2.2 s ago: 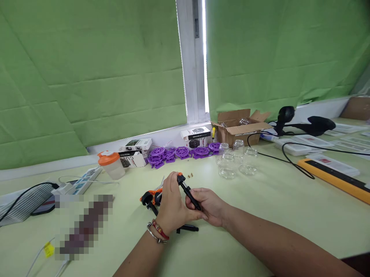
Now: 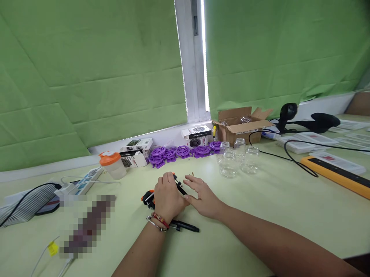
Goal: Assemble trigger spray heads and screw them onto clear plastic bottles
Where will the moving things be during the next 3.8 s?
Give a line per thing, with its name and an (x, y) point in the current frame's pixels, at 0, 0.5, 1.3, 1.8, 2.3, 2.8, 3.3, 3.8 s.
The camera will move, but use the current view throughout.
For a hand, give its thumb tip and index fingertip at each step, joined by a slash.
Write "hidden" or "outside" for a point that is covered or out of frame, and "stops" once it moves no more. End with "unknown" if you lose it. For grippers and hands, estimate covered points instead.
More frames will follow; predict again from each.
black plastic nozzle tube: (182, 191) (182, 192) (183, 193) (184, 192) (184, 188) (197, 177) (208, 181) (209, 173)
left hand: (183, 196)/(177, 178) (183, 196)/(177, 180) (184, 196)/(176, 181) (188, 197)/(177, 181) (184, 192)/(177, 173) (174, 178)/(172, 177) (174, 184)/(169, 183) (175, 184)/(170, 184)
right hand: (187, 197)/(181, 187) (187, 196)/(181, 186) (188, 196)/(180, 188) (191, 192)/(186, 186) (186, 193)/(185, 195) (197, 181)/(195, 181) (204, 180)/(206, 182) (207, 168)/(210, 173)

